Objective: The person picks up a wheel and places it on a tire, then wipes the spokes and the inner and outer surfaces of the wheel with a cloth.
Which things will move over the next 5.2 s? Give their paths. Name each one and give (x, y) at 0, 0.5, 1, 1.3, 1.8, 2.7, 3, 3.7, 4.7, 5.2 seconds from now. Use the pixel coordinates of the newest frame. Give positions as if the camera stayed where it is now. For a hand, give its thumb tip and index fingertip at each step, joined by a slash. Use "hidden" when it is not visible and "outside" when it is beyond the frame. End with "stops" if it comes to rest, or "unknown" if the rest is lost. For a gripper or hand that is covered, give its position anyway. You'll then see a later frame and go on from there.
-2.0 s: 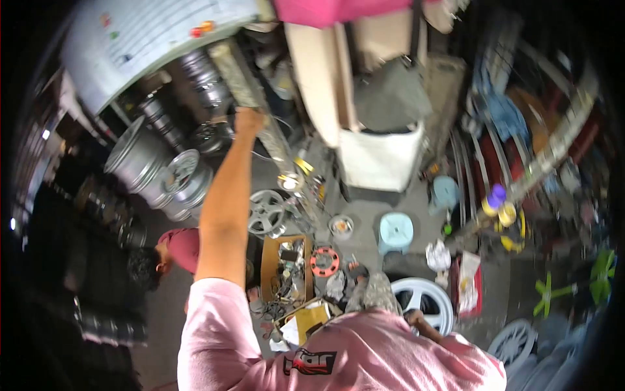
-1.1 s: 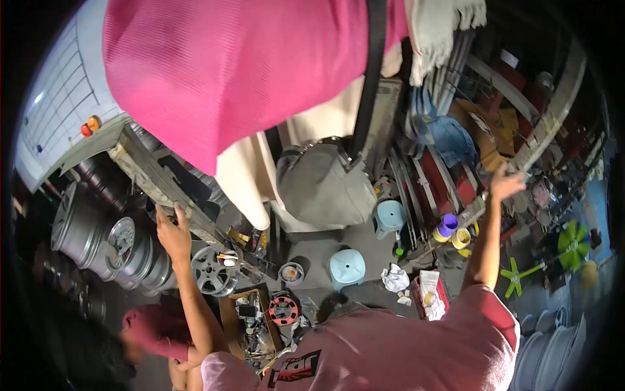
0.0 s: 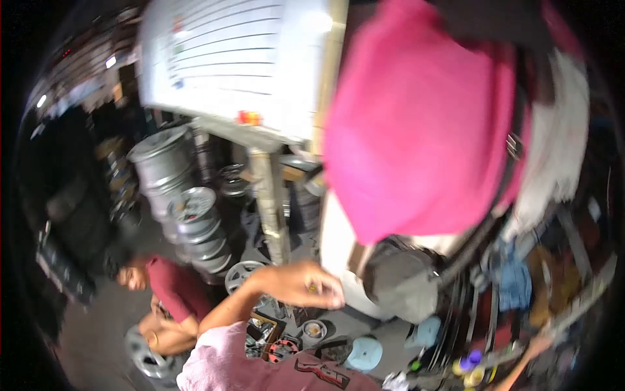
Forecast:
left hand: (333, 300)/(335, 299) (356, 353)/(357, 346) (403, 361)/(399, 360) (409, 374)/(404, 370) (407, 384)/(406, 385) outside outside outside outside outside
right hand: (547, 322)/(551, 320) (542, 321)/(549, 333) (543, 324)/(550, 333) (531, 353)/(540, 359) outside/(320, 388) outside outside outside outside outside

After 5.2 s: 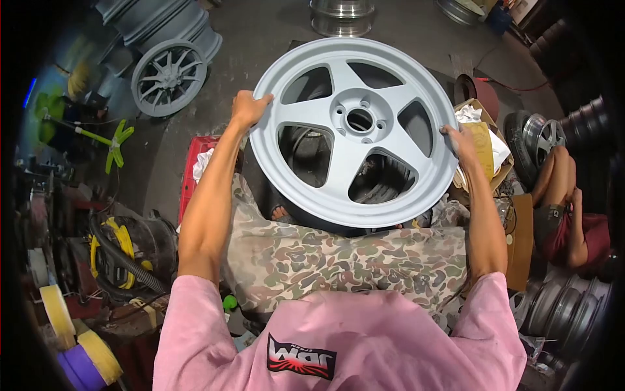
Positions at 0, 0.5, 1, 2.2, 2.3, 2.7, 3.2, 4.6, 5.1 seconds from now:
light gray five-spoke wheel: (355, 127) (376, 108) (348, 111) (345, 113) (344, 116) (349, 121) (356, 120) (308, 88) (301, 122)
left hand: (272, 95)/(258, 98) (274, 90)/(270, 92) (339, 172)/(350, 144) (237, 79)/(235, 80) (239, 79)/(236, 83) (298, 107)/(260, 116) (359, 102)/(348, 90) outside outside/(278, 5)
right hand: (444, 128)/(445, 125) (474, 127)/(475, 126) (408, 149)/(416, 154) (443, 160)/(436, 159) (408, 191)/(423, 185) (442, 156)/(451, 153) (484, 223)/(484, 222) (420, 211)/(426, 209) (429, 204)/(434, 198)

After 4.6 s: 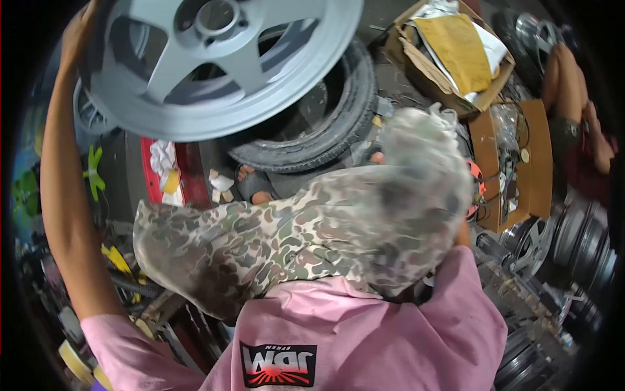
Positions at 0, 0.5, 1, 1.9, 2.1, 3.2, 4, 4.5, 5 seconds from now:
light gray five-spoke wheel: (217, 39) (219, 79) (223, 66) (235, 38) (235, 38) (229, 40) (229, 41) (239, 38) (234, 27)
small white and tan sanding cloth: (222, 183) (222, 183) (222, 183) (213, 182) (214, 179) outside outside outside outside
right hand: (408, 138)/(416, 134) (415, 129)/(420, 121) unknown

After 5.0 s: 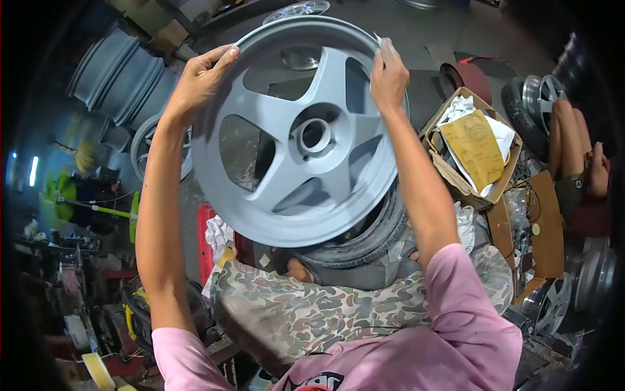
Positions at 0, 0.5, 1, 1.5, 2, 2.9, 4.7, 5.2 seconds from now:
light gray five-spoke wheel: (301, 132) (312, 155) (316, 161) (304, 156) (306, 154) (308, 152) (314, 147) (314, 147)
small white and tan sanding cloth: (385, 46) (267, 41) (388, 80) (355, 71) (194, 149) (217, 238) (385, 190) (284, 233)
left hand: (239, 52)/(241, 50) (223, 106)/(229, 99) (226, 120)/(235, 106) (198, 119)/(210, 111) (166, 114)/(208, 107) (162, 118)/(206, 111) (194, 111)/(211, 107) (195, 109)/(210, 105)
right hand: (378, 51)/(383, 38) (266, 63)/(263, 49) (378, 82)/(379, 70) (344, 85)/(344, 70) (210, 166)/(204, 157) (238, 248)/(214, 242) (388, 204)/(376, 198) (288, 242)/(286, 238)

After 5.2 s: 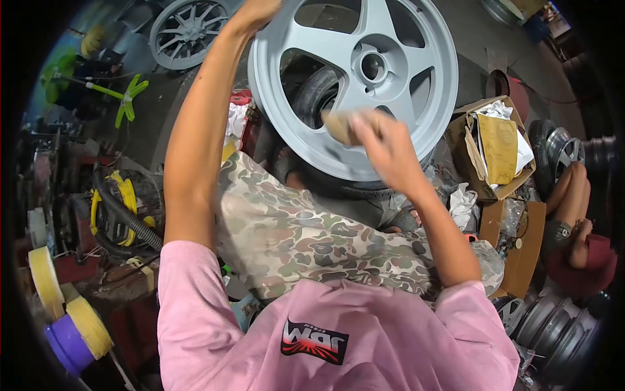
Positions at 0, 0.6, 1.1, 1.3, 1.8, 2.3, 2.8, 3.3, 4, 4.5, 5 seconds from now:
light gray five-spoke wheel: (358, 73) (355, 71) (355, 73) (354, 71) (361, 72) (359, 73) (359, 67) (370, 62) (371, 64) (364, 64) (358, 64)
small white and tan sanding cloth: (344, 126) (272, 89) (275, 98) (358, 171) (399, 161) (403, 149) (443, 96) (441, 61) (309, 5) (428, 11) (438, 126)
left hand: outside outside outside outside outside outside outside outside outside (289, 8)/outside outside
right hand: (349, 135)/(344, 132) (272, 105)/(278, 103) (282, 128)/(273, 110) (356, 177)/(348, 165) (407, 163)/(396, 156) (396, 157)/(397, 154) (436, 116)/(437, 112) (440, 53)/(439, 57) (321, 1)/(308, 13) (449, 40)/(438, 32) (435, 142)/(434, 126)

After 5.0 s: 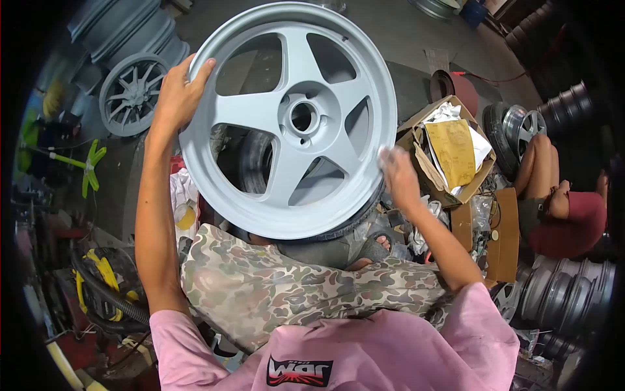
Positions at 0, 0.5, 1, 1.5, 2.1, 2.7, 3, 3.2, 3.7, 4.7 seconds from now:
small white and tan sanding cloth: (386, 155) (361, 40) (374, 41) (393, 119) (265, 225) (332, 220) (290, 29) (372, 49) (317, 55) (313, 167)
left hand: (212, 61)/(208, 60) (208, 52)/(212, 60) (201, 51)/(210, 63) (192, 54)/(207, 54) (166, 51)/(216, 52) (210, 54)/(229, 63) (209, 51)/(233, 52) (211, 54)/(228, 54) (215, 53)/(229, 54) (201, 51)/(214, 51)
right hand: (386, 172)/(381, 157) (348, 46)/(351, 37) (375, 70)/(367, 62) (389, 120)/(387, 115) (271, 236)/(251, 224) (333, 236)/(324, 229) (299, 22)/(288, 23) (374, 43)/(372, 40) (310, 67)/(308, 53) (314, 184)/(303, 167)

